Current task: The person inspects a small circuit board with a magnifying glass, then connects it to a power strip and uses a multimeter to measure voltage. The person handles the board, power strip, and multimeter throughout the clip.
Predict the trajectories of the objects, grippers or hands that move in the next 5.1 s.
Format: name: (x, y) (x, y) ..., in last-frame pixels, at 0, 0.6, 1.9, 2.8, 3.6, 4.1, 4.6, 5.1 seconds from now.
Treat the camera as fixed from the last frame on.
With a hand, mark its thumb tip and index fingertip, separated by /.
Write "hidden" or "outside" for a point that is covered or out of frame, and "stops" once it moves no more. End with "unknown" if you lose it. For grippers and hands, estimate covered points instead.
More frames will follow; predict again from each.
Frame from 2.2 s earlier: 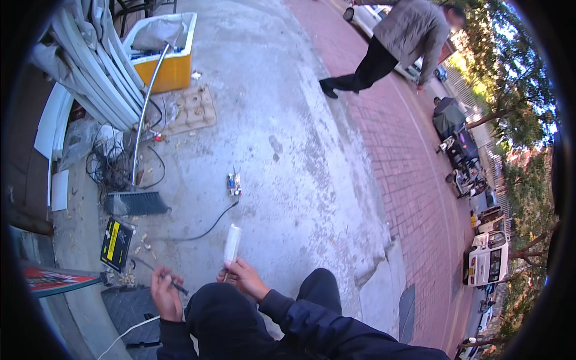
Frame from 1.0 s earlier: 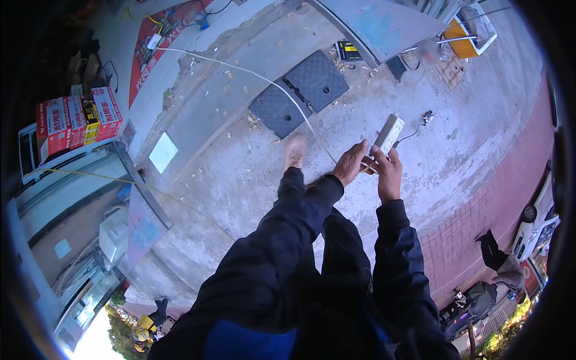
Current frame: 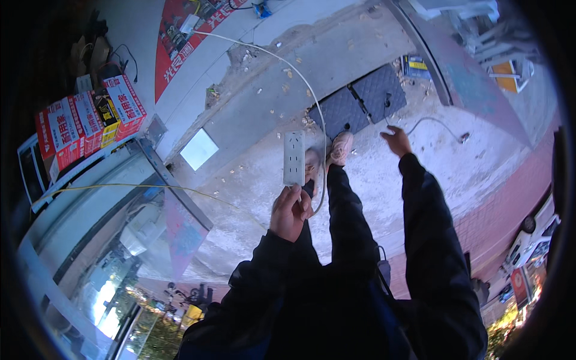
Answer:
white power strip with white cord: (293, 159) (229, 118) (185, 100) (286, 120) (387, 118) (386, 103) (377, 95) (410, 132)
black power cord with plug: (388, 101) (388, 101) (388, 101) (388, 101) (388, 101) (400, 100) (383, 104) (420, 149)
left hand: (296, 185)/(308, 179) (227, 138)/(249, 130) (173, 113)/(199, 104) (270, 129)/(293, 140) (382, 122)/(382, 132) (379, 87)/(377, 122) (372, 88)/(373, 111) (408, 130)/(406, 132)
right hand: (380, 135)/(388, 127) (269, 82)/(279, 69) (200, 40)/(210, 36) (370, 200)/(366, 205) (383, 169)/(390, 169) (395, 99)/(400, 102) (381, 107)/(383, 107) (420, 153)/(419, 149)

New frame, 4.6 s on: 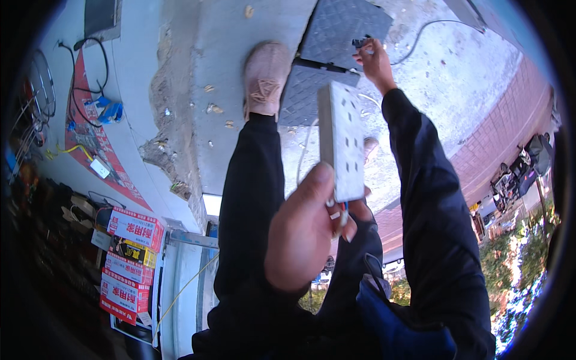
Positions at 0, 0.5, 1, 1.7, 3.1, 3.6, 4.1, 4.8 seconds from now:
white power strip with white cord: (342, 141) (438, 138) (449, 138) (453, 140) (445, 96) (432, 84) (308, 11) outside
black power cord with plug: (361, 43) (477, 142) (483, 158) (478, 156) (441, 35) stops
left hand: (319, 167)/(351, 167) (429, 149)/(426, 128) (446, 140)/(444, 131) (451, 140)/(449, 134) (418, 140)/(420, 109) (410, 175)/(401, 171) (273, 43)/(310, 42) (149, 318)/(180, 337)
right hand: (361, 50)/(363, 48) (455, 127)/(452, 116) (464, 147)/(464, 139) (462, 149)/(466, 144) (341, 170)/(336, 142) (463, 87)/(439, 80) (338, 231)/(338, 241) (227, 355)/(227, 324)

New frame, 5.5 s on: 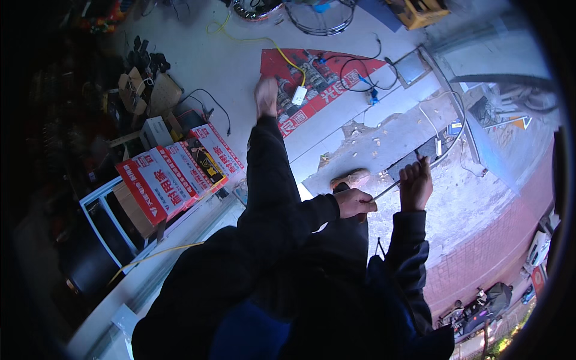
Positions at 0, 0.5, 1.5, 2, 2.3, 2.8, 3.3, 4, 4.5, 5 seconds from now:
white socket block with yellow cord: (299, 95) (299, 95) (316, 60) (306, 43) (308, 46) (306, 48) (305, 58) (297, 84) (298, 87) (296, 92)
left hand: (377, 204)/(367, 213) (333, 88)/(342, 99) (322, 46)/(324, 53) (312, 22)/(321, 33) (314, 24)/(323, 33) (313, 30)/(317, 41) (314, 41)/(313, 51) (305, 64)/(309, 76) (305, 67)/(308, 77) (306, 72)/(308, 82)
right hand: (430, 156)/(416, 153) (294, 127)/(294, 130) (337, 80)/(332, 82) (317, 53)/(319, 50) (319, 55)/(321, 52) (313, 57)/(315, 53) (309, 60)/(310, 63) (302, 78)/(298, 86) (301, 80)/(298, 86) (300, 83)/(297, 90)

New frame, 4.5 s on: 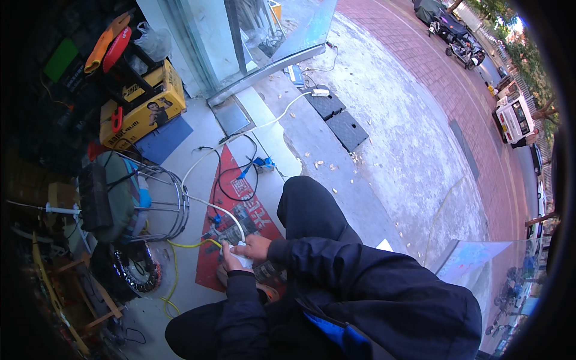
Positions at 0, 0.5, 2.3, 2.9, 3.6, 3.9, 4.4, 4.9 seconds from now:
white socket block with yellow cord: (240, 257) (247, 260) (166, 254) hidden hidden hidden hidden hidden
left hand: (220, 242)/(234, 241) (226, 242)/(240, 242) (135, 249)/(136, 243) outside unknown
right hand: (233, 251)/(242, 255) (238, 252)/(248, 258) (252, 244)/(249, 245) (152, 261)/(149, 255) (117, 334)/(119, 327) outside outside outside

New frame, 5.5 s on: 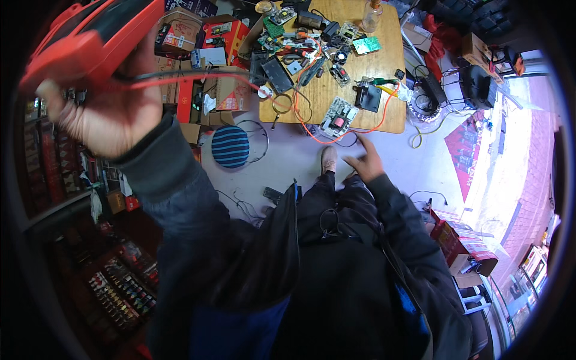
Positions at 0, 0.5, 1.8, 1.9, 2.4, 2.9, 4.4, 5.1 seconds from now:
red multimeter: (95, 40) (89, 127) (152, 154) (153, 157) (159, 160) (166, 152) (408, 97) hidden
red and black test probes with leads: (311, 70) (314, 73) (293, 40) (298, 46) (284, 39) (273, 27) hidden (529, 237)
left hand: (46, 95)/(65, 38) (63, 166)/(73, 116) (136, 174)/(144, 145) (138, 178)/(147, 146) (144, 180)/(153, 148) (149, 176)/(158, 141) (307, 151)/(423, 56) unknown
right hand: (347, 160)/(359, 139) (308, 92)/(310, 100) (265, 54)/(273, 54) (264, 57)/(273, 58) (243, 39)/(257, 40) (222, 30)/(245, 28) unknown

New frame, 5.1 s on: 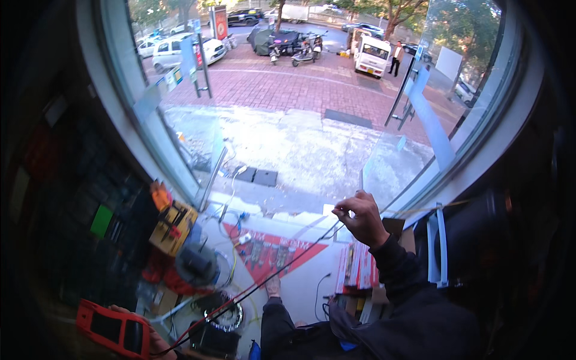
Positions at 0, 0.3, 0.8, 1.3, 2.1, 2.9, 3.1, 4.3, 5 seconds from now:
red multimeter: (112, 329) (144, 159) (206, 71) (261, 81) (249, 95) (229, 93) (226, 98) (228, 133) (228, 129)
red and black test probes with leads: (339, 220) (359, 179) (362, 172) (362, 153) (284, 68) (210, 71) (201, 79) (209, 122) (216, 132)
left hand: (110, 354)/(99, 312) (132, 178)/(137, 157) (205, 70)/(195, 76) (251, 85)/(258, 85) (246, 100)/(247, 102) (230, 97)/(230, 101) (229, 102)/(230, 104) (229, 134)/(232, 136) (219, 134)/(216, 135)
right hand: (337, 213)/(340, 211) (364, 169)/(366, 170) (365, 164)/(369, 170) (370, 144)/(363, 151) (287, 58)/(286, 62) (206, 66)/(207, 68) (196, 76)/(197, 81) (206, 121)/(207, 123) (215, 130)/(216, 131)

